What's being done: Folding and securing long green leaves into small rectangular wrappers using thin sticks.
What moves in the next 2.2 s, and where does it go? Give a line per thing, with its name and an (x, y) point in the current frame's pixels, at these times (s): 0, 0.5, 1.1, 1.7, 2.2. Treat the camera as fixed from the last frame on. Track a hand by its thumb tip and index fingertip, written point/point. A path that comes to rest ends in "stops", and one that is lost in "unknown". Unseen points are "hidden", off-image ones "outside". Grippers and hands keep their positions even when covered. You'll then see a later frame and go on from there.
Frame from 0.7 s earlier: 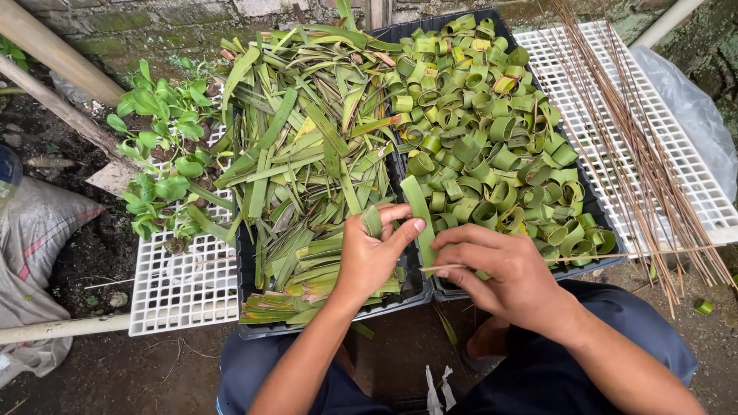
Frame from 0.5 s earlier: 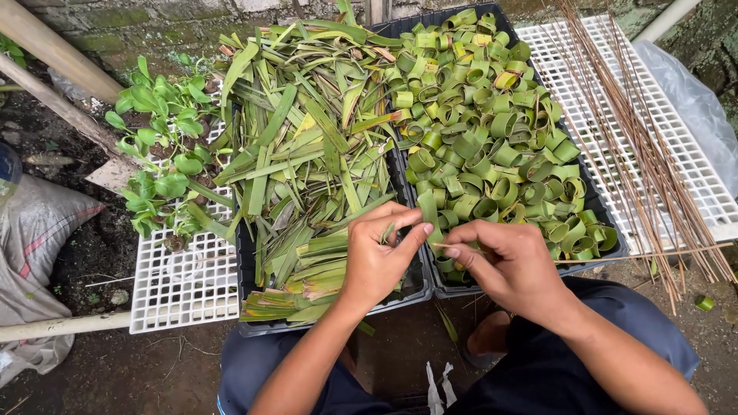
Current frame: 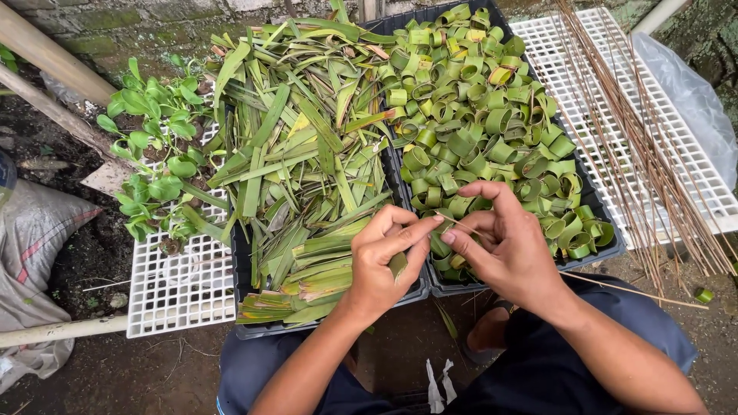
green leaf strip: (438, 240) (442, 243) (438, 221) (433, 222) (431, 223)
thin brown stick: (567, 274) (570, 275) (571, 271) (569, 272) (560, 258)
left hand: (425, 228)/(440, 217) (419, 232)/(442, 229) (438, 237)/(440, 233) (430, 236)/(433, 232) (433, 237)/(436, 226)
right hand: (450, 236)/(460, 193) (466, 236)/(460, 197) (454, 235)/(472, 212) (445, 239)/(448, 217) (450, 228)/(444, 231)

